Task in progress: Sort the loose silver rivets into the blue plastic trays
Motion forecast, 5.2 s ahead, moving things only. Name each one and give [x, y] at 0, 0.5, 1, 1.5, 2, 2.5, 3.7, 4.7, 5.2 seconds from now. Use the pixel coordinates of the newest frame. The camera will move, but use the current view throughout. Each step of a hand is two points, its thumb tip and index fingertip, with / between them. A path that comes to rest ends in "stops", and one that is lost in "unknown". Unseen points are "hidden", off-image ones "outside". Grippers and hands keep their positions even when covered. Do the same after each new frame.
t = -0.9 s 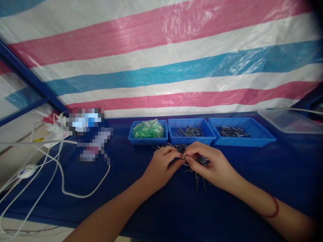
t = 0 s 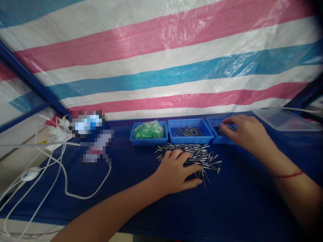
silver rivet: hidden hidden hidden [183, 152] [183, 152] [197, 137] hidden hidden hidden
silver rivet: hidden hidden hidden hidden hidden hidden [181, 156] [181, 148] [223, 123]
left hand: [203, 183]/[201, 168] [194, 174]/[191, 169] [190, 171]/[187, 168] [183, 155]/[185, 155] [187, 157]/[187, 157] [186, 159]/[184, 150] [180, 154]/[182, 156] [179, 150]/[180, 151] [173, 155]/[172, 154]
right hand: [223, 126]/[223, 127] [192, 150]/[189, 148] [188, 155]/[184, 155] [185, 153]/[182, 152] [186, 153]/[186, 154] [201, 139]/[200, 140] [185, 157]/[183, 160] [186, 152]/[184, 153] [225, 121]/[227, 124]

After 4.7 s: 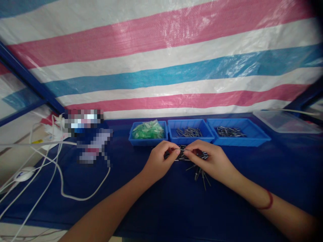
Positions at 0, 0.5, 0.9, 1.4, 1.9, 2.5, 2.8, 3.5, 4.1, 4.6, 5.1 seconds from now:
silver rivet: [182, 150] [225, 124] hidden hidden hidden hidden hidden hidden hidden hidden hidden
silver rivet: hidden hidden hidden [181, 154] [182, 153] [215, 124] hidden hidden hidden hidden hidden
silver rivet: hidden hidden hidden hidden hidden hidden hidden hidden [179, 160] [182, 155] [185, 153]
left hand: [179, 152]/[180, 152] [173, 156]/[173, 155] [176, 160]/[173, 160] [181, 155]/[180, 152] [179, 152]/[179, 152] [174, 156]/[170, 154] [166, 167]/[160, 159] [170, 162]/[171, 160] [176, 160]/[176, 161] [182, 159]/[182, 159] [181, 158]/[181, 158]
right hand: [187, 154]/[185, 155] [227, 122]/[228, 126] [198, 147]/[196, 145] [184, 159]/[185, 165] [185, 157]/[182, 158] [218, 127]/[217, 129] [234, 121]/[235, 114] [184, 165]/[175, 159] [184, 163]/[181, 163] [186, 156]/[184, 157] [188, 155]/[187, 156]

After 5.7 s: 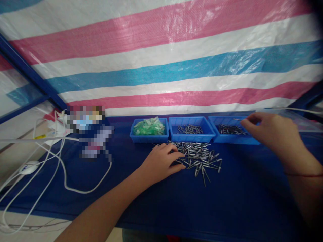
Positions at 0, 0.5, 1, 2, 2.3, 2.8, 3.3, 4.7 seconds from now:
silver rivet: hidden hidden [180, 151] [182, 150] [183, 148] [201, 127] [239, 117] hidden
left hand: [185, 168]/[185, 157] [182, 164]/[183, 160] [177, 153]/[178, 152] [183, 156]/[184, 154] [181, 152]/[182, 152] [183, 157]/[182, 151] [184, 166]/[183, 162] [178, 148]/[174, 138]
right hand: [243, 121]/[247, 124] [214, 130]/[212, 131] [183, 155]/[181, 153] [186, 152]/[185, 151] [189, 150]/[186, 150] [207, 134]/[206, 132] [248, 116]/[251, 117] [184, 152]/[182, 155]

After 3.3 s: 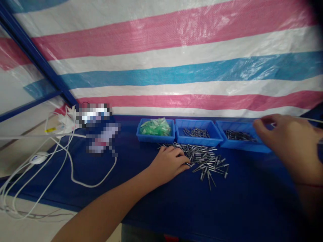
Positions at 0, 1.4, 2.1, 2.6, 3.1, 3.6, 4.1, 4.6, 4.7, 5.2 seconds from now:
silver rivet: hidden [188, 150] [189, 151] [235, 124] hidden hidden hidden hidden hidden hidden
left hand: [190, 168]/[189, 164] [186, 149]/[182, 139] [188, 152]/[187, 151] [193, 165]/[193, 158] [188, 164]/[190, 164] [188, 158]/[193, 154] [189, 165]/[185, 159] [184, 159]/[181, 159] [184, 158]/[181, 159] [182, 152]/[187, 148]
right hand: [259, 122]/[261, 123] [191, 154]/[189, 157] [191, 154]/[189, 155] [237, 127]/[238, 127] [241, 126]/[236, 126] [191, 161]/[183, 153] [191, 160]/[185, 158] [191, 160]/[186, 160] [190, 160]/[186, 160] [192, 152]/[189, 150]

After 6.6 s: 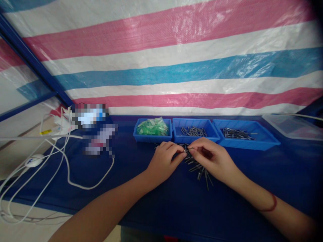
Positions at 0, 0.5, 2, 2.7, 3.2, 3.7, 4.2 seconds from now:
silver rivet: [188, 149] [215, 123] hidden hidden hidden hidden hidden
silver rivet: hidden hidden [187, 150] [188, 151] [219, 126] hidden hidden
left hand: [186, 155]/[184, 155] [191, 166]/[187, 152] [185, 152]/[183, 154] [187, 154]/[186, 154] [192, 166]/[190, 150] [188, 164]/[187, 163] [184, 156]/[182, 156]
right hand: [192, 151]/[190, 151] [223, 129]/[222, 130] [191, 151]/[189, 150] [192, 153]/[189, 152] [225, 130]/[225, 131] [236, 126]/[234, 124] [190, 160]/[188, 161]

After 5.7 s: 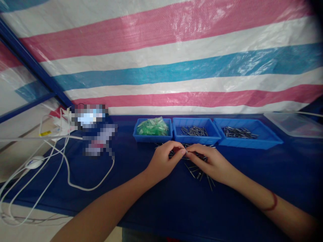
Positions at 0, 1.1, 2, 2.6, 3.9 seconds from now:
silver rivet: [186, 152] [239, 120] hidden hidden hidden
silver rivet: hidden hidden [186, 152] [188, 147] [191, 146]
left hand: [185, 151]/[185, 152] [193, 169]/[194, 155] [184, 154]/[184, 154] [184, 150]/[183, 148] [186, 151]/[187, 150]
right hand: [188, 155]/[184, 157] [242, 122]/[243, 124] [192, 155]/[189, 155] [193, 150]/[190, 152] [196, 149]/[196, 149]

